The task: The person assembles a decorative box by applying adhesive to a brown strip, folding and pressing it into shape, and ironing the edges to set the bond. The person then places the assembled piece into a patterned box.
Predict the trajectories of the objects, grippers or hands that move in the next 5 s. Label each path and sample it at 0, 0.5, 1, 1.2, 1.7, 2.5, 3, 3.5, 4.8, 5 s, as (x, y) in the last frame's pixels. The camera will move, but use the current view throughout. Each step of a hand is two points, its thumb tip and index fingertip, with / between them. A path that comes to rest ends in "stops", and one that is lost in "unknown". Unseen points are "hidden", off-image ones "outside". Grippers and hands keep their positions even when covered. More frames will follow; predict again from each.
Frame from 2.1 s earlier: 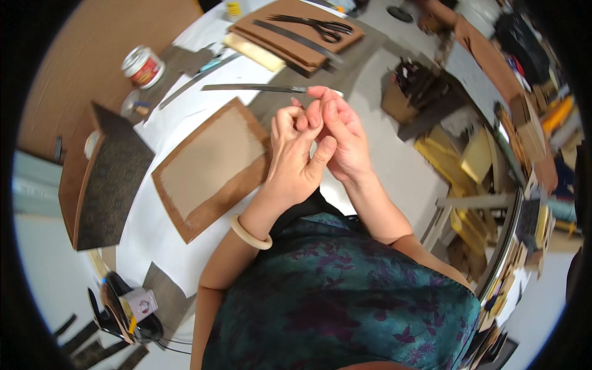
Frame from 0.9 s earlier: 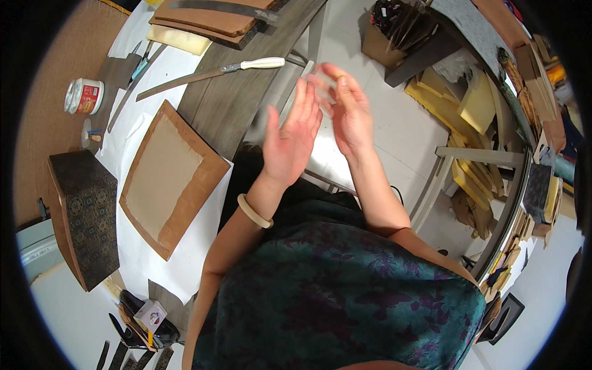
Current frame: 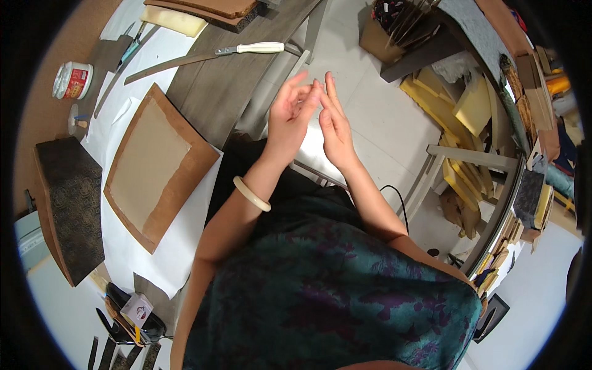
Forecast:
left hand: (315, 93)/(318, 83) (317, 85)/(330, 89) (328, 86)/(328, 100) (336, 91)/(336, 99) (339, 99)/(341, 102) (323, 79)/(331, 108) (322, 73)/(326, 113) (333, 93)/(335, 98) (346, 115)/(357, 116) (348, 116)/(356, 116)
right hand: (321, 110)/(317, 82) (343, 119)/(324, 87) (366, 104)/(335, 94) (360, 108)/(328, 96) (363, 115)/(323, 93) (330, 145)/(316, 91) (343, 153)/(315, 93) (373, 105)/(355, 97) (359, 119)/(359, 113) (361, 117)/(359, 112)

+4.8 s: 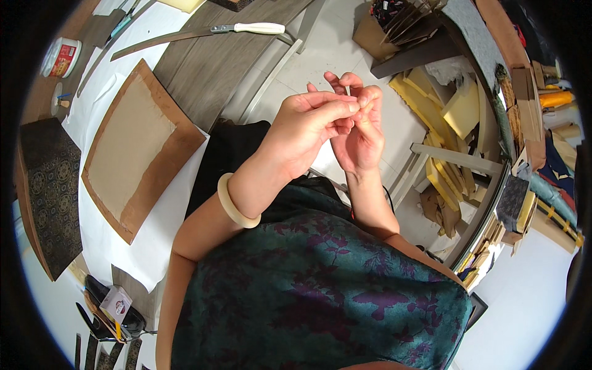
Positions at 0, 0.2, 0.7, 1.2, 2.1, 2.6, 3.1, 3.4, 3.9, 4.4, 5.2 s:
brown fabric-covered cardboard panel: (137, 151) (137, 151) (137, 151) (137, 151) (137, 151) (137, 151) (137, 151) (146, 164) (121, 163) (61, 228) (146, 232)
black and copper cordless iron: (96, 316) (96, 316) (96, 316) (96, 316) (96, 316) (104, 312) (57, 323) (83, 210) (52, 188) hidden (82, 57)
left hand: (346, 104)/(356, 106) (347, 106)/(356, 106) (352, 106)/(355, 107) (337, 116)/(328, 73) (129, 280)/(127, 281) (144, 295)/(139, 290) (118, 246)/(112, 240) (127, 219)/(127, 214) (108, 219)/(94, 211) unknown
right hand: (360, 109)/(360, 103) (361, 107)/(359, 102) (368, 102)/(357, 101) (373, 86)/(376, 79) (71, 262)/(67, 254) (95, 317)/(94, 325) unknown

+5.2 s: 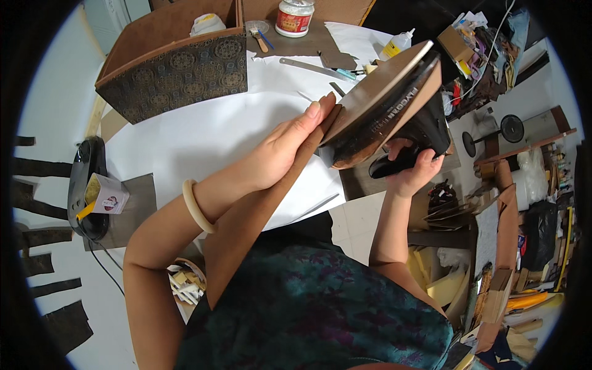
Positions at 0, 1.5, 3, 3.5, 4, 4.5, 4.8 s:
brown fabric-covered cardboard panel: (261, 202) hidden (263, 195) (342, 112) (263, 125) (267, 118) (286, 130)
black and copper cordless iron: (398, 111) (440, 131) (428, 122) (392, 104) (314, 146) (305, 149) (306, 144)
right hand: (430, 152)/(429, 125) (466, 189)/(436, 151) (463, 181)/(443, 141) (431, 132)/(404, 120) (362, 124)/(346, 143) (347, 122)/(327, 129) (360, 121)/(341, 140)

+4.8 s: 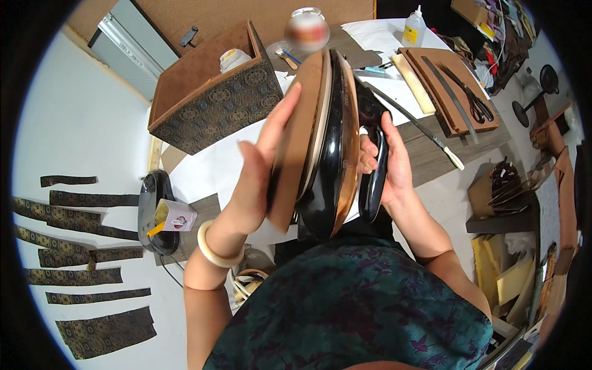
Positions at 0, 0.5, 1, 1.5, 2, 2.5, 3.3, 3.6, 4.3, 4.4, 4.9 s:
brown fabric-covered cardboard panel: (294, 139) (293, 187) (296, 193) (294, 199) (288, 193) (298, 167) (281, 197) (283, 201) (290, 196) stops
black and copper cordless iron: (338, 146) (355, 134) (356, 143) (359, 138) (366, 142) (348, 150) (358, 131) (364, 134) (408, 120) (413, 118) (432, 124)
left hand: (240, 140)/(296, 90) (277, 143)/(313, 86) (295, 191)/(322, 101) (268, 212)/(305, 110) (307, 265)/(335, 155) (260, 162)/(273, 132) (302, 131)/(332, 105) (306, 149)/(339, 107) (292, 155)/(339, 98) (291, 156)/(340, 99) (315, 163)/(353, 112)
right hand: (385, 114)/(371, 136) (408, 110)/(393, 136) (406, 116)/(397, 157) (419, 114)/(402, 157) (422, 116)/(405, 156) (395, 132)/(380, 159) (408, 121)/(389, 138) (414, 128)/(392, 134) (463, 165)/(425, 136) (468, 167)/(426, 135) (476, 186)/(439, 152)

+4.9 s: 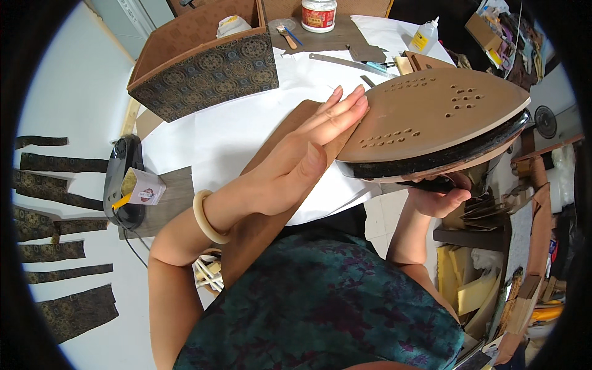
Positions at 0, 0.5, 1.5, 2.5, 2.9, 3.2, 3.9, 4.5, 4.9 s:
brown fabric-covered cardboard panel: (279, 190) (275, 192) (301, 173) (307, 155) (306, 169) (301, 175) (292, 185) (276, 178) (277, 175)
black and copper cordless iron: (437, 134) (438, 135) (412, 116) (349, 147) (346, 143) (343, 143) (342, 150) (332, 144) (344, 150)
left hand: (323, 154)/(364, 104) (335, 165)/(364, 99) (289, 208)/(342, 92) (308, 158)/(330, 85) (279, 143)/(325, 86) (312, 155)/(327, 89) (289, 203)/(323, 102) (254, 245)/(296, 110) unknown
right hand: (467, 204)/(437, 164) (470, 207)/(434, 168) (466, 149)/(428, 155) (411, 138)/(385, 171) (403, 132)/(384, 165) (401, 132)/(380, 166) (402, 137)/(380, 176) (395, 154)/(362, 143) (400, 163)/(362, 147)

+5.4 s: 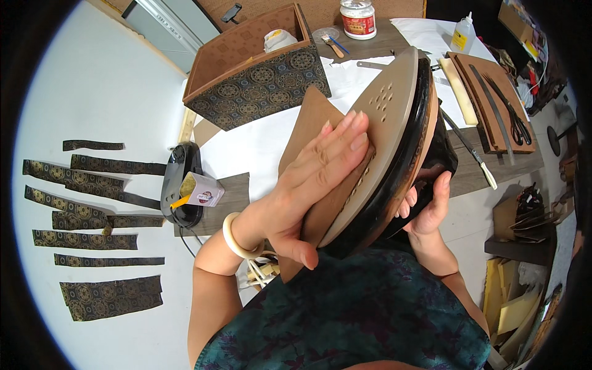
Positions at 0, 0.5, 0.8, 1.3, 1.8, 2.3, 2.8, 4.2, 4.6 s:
brown fabric-covered cardboard panel: (325, 177) (325, 172) (312, 173) (326, 168) (345, 156) (342, 152) (341, 155) (325, 155) (312, 169)
black and copper cordless iron: (393, 157) (397, 142) (387, 137) (426, 128) (468, 153) (485, 147) (515, 162) (477, 163) (468, 132)
right hand: (447, 169)/(410, 154) (459, 149)/(419, 150) (464, 121)/(424, 132) (494, 145)/(452, 169) (513, 218)/(479, 181) (515, 237)/(482, 192) (525, 257)/(515, 200) (504, 243)/(488, 188) (505, 211)/(470, 173)

